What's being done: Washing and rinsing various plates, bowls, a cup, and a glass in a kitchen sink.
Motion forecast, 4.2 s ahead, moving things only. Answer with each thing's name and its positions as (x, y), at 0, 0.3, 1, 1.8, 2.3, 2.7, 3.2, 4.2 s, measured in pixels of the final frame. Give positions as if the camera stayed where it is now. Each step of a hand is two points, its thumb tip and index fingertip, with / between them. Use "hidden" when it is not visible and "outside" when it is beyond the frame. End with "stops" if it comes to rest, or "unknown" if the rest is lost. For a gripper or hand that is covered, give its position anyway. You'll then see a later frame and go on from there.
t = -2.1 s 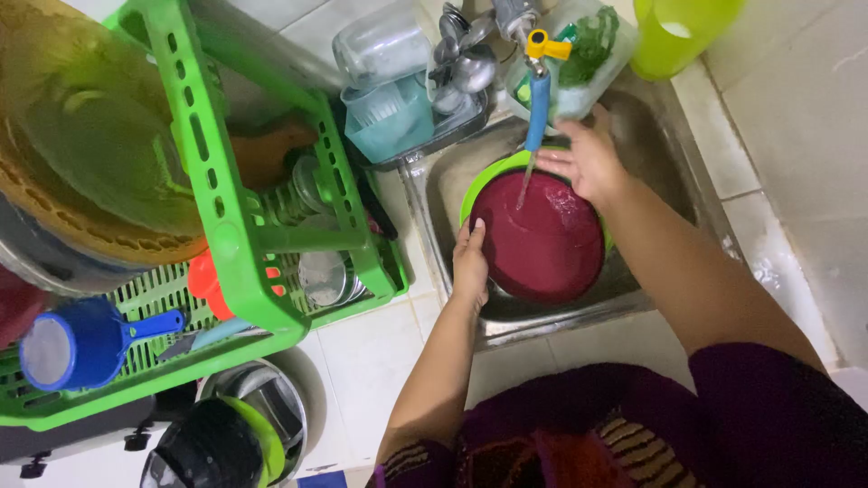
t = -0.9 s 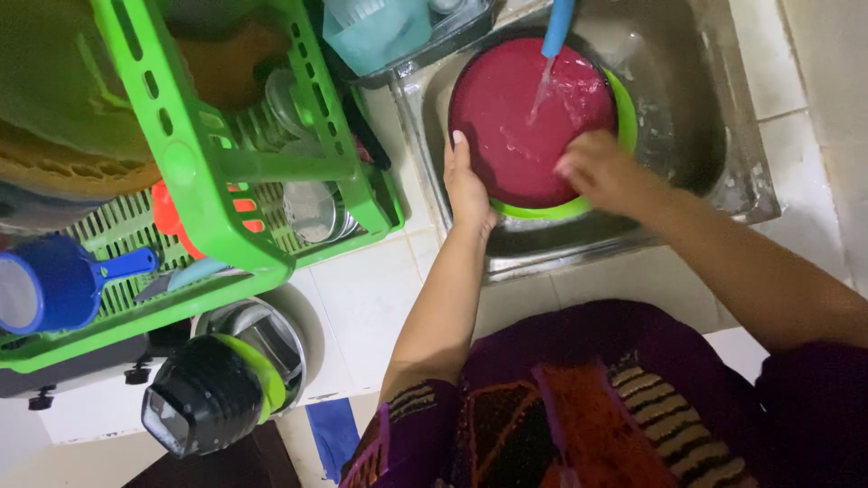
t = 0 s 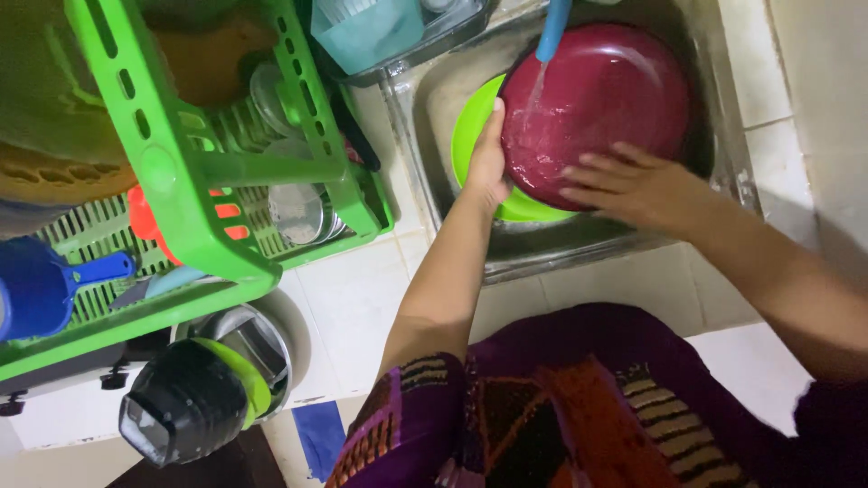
maroon plate with black underside: (594, 115) (623, 123) (548, 121) (515, 103) (576, 101) (631, 122) (561, 129) (545, 136)
left hand: (496, 102)/(524, 101) (516, 94)/(542, 91) (474, 111)/(512, 110) (428, 125)/(468, 110) (479, 127)/(516, 121) (529, 85)/(579, 111) (494, 108)/(506, 95) (464, 105)/(499, 105)
right hand: (607, 220)/(562, 188) (647, 196)/(652, 170) (526, 88)/(539, 39) (521, 142)/(528, 96) (665, 45)/(671, 27) (734, 88)/(732, 103) (597, 146)/(603, 137) (561, 235)/(533, 199)

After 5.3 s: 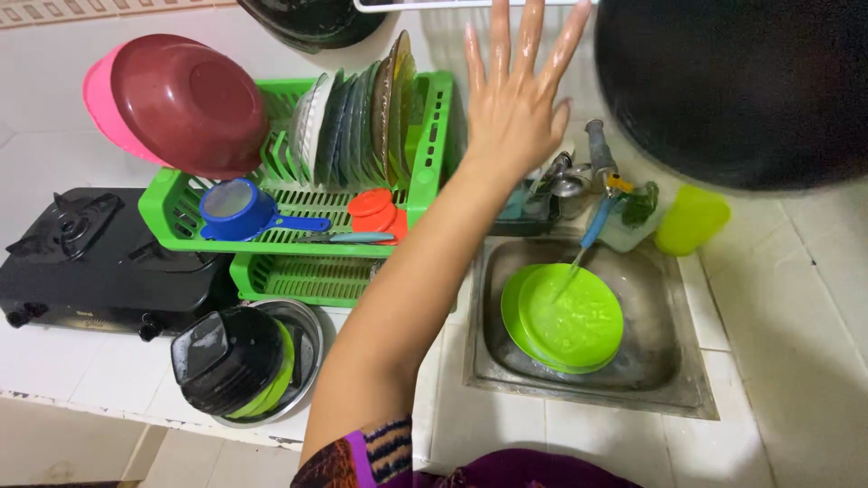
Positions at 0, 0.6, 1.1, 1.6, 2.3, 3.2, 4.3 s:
lime green plastic plate: (571, 316) (571, 316) (571, 316) (571, 316) (574, 340) (607, 309) (584, 291)
left hand: (561, 106)/(578, 8) (533, 103)/(553, 5) (540, 119)/(532, 99) (543, 209)/(529, 183) (519, 351)/(520, 358) (549, 302)/(538, 301) (528, 277)/(538, 287)

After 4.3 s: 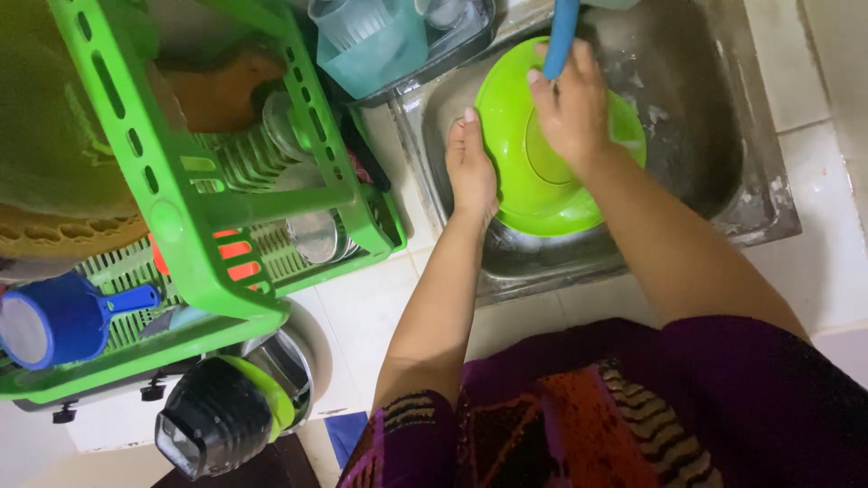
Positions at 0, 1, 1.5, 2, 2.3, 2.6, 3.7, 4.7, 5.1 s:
lime green plastic plate: (549, 129) (551, 122) (549, 122) (548, 119) (546, 122) (546, 130) (591, 151) (621, 103) (595, 144)
left hand: (467, 117)/(489, 123) (459, 114)/(489, 104) (459, 114)/(496, 113) (457, 115)/(492, 105) (447, 127)/(476, 116) (456, 132)/(482, 122) (525, 92)/(521, 75) (613, 135)/(597, 89) (565, 114)/(547, 73)
right hand: (526, 92)/(523, 65) (536, 91)/(532, 58) (514, 123)/(499, 100) (516, 200)/(500, 167) (577, 122)/(610, 68) (512, 96)/(538, 58) (669, 87)/(648, 102) (717, 132)/(679, 104) (690, 149)/(650, 127)

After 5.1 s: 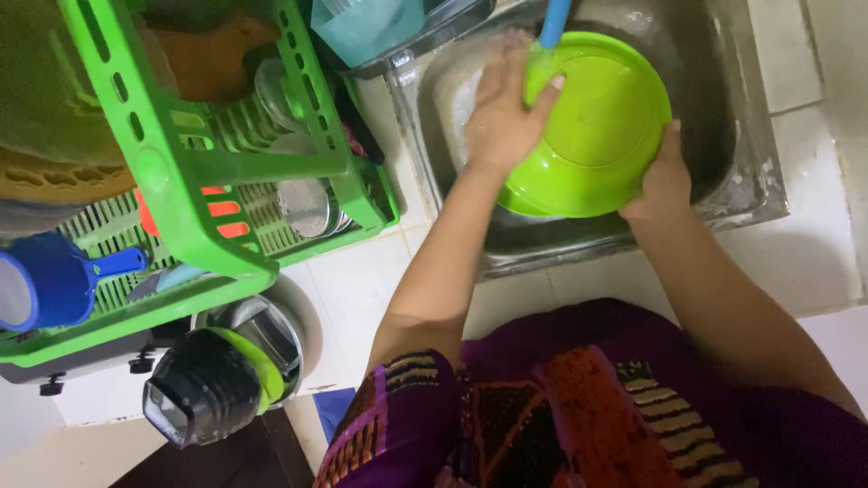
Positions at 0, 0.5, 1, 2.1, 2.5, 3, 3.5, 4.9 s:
lime green plastic plate: (583, 119) (538, 117) (541, 125) (562, 110) (602, 124) (574, 126) (567, 126) (607, 118)
left hand: (551, 83)/(533, 42) (453, 108)/(471, 101) (461, 106)/(480, 100) (466, 116)/(488, 114) (529, 76)/(562, 85) (516, 116)/(518, 99) (504, 158)/(496, 103) (557, 131)/(569, 81)
right hand: (678, 121)/(638, 99) (582, 52)/(587, 43) (531, 65)/(531, 37) (637, 32)/(629, 25) (638, 105)/(648, 100) (587, 123)/(621, 63) (505, 84)/(514, 24) (670, 133)/(681, 107)

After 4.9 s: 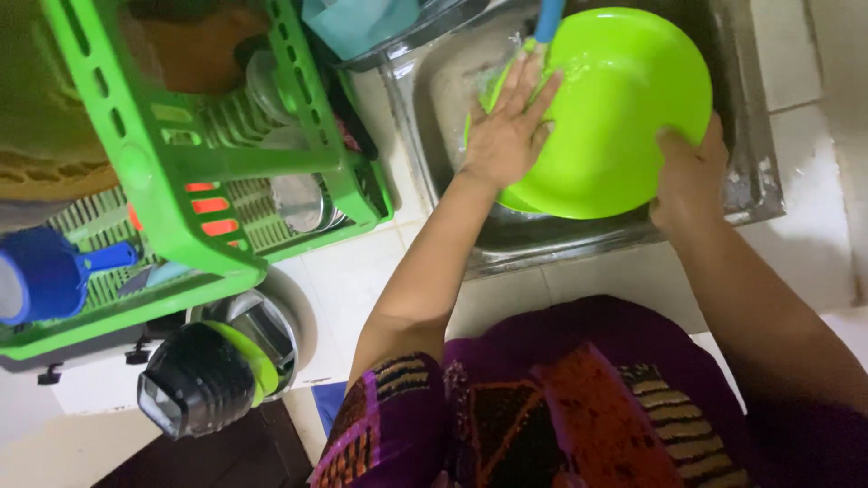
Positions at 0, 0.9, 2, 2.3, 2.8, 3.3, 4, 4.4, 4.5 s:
lime green plastic plate: (602, 113) (608, 89) (544, 103) (540, 105) (571, 102) (617, 113) (542, 81) (536, 97) (543, 100)
left hand: (551, 126)/(564, 73) (474, 164)/(451, 134) (443, 105)/(479, 109) (443, 104)/(479, 109) (449, 95)/(489, 99) (514, 69)/(542, 72) (447, 86)/(487, 87) (445, 81)/(490, 82) (446, 81)/(492, 78)
right hand: (667, 128)/(678, 101) (674, 109)/(685, 79) (497, 186)/(476, 143) (573, 127)/(571, 72) (489, 179)/(476, 116) (665, 158)/(664, 133) (512, 75)/(507, 35) (503, 65)/(495, 42) (506, 66)/(496, 42)

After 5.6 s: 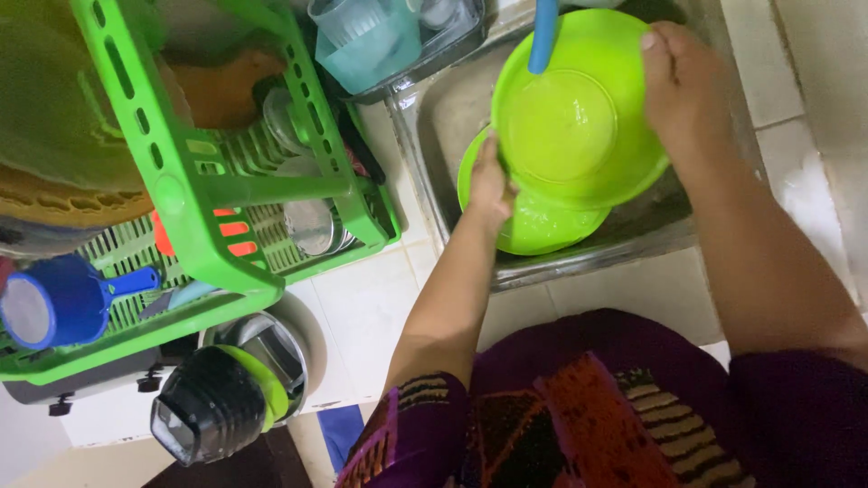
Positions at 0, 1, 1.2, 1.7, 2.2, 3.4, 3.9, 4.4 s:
lime green plastic plate: (580, 108) (579, 135) (575, 134) (562, 132) (570, 132) (578, 133) (575, 132) (580, 119)
left hand: (486, 130)/(499, 131) (501, 124)/(526, 119) (493, 124)/(515, 119) (475, 125)/(510, 116) (481, 125)/(512, 116) (476, 122)/(517, 112) (482, 115)/(526, 109) (474, 95)/(531, 109)
right hand: (648, 42)/(641, 39) (548, 112)/(575, 46) (498, 150)/(495, 94) (550, 130)/(558, 73) (501, 116)/(509, 57) (505, 125)/(503, 67) (568, 249)/(522, 190) (640, 163)/(628, 135)

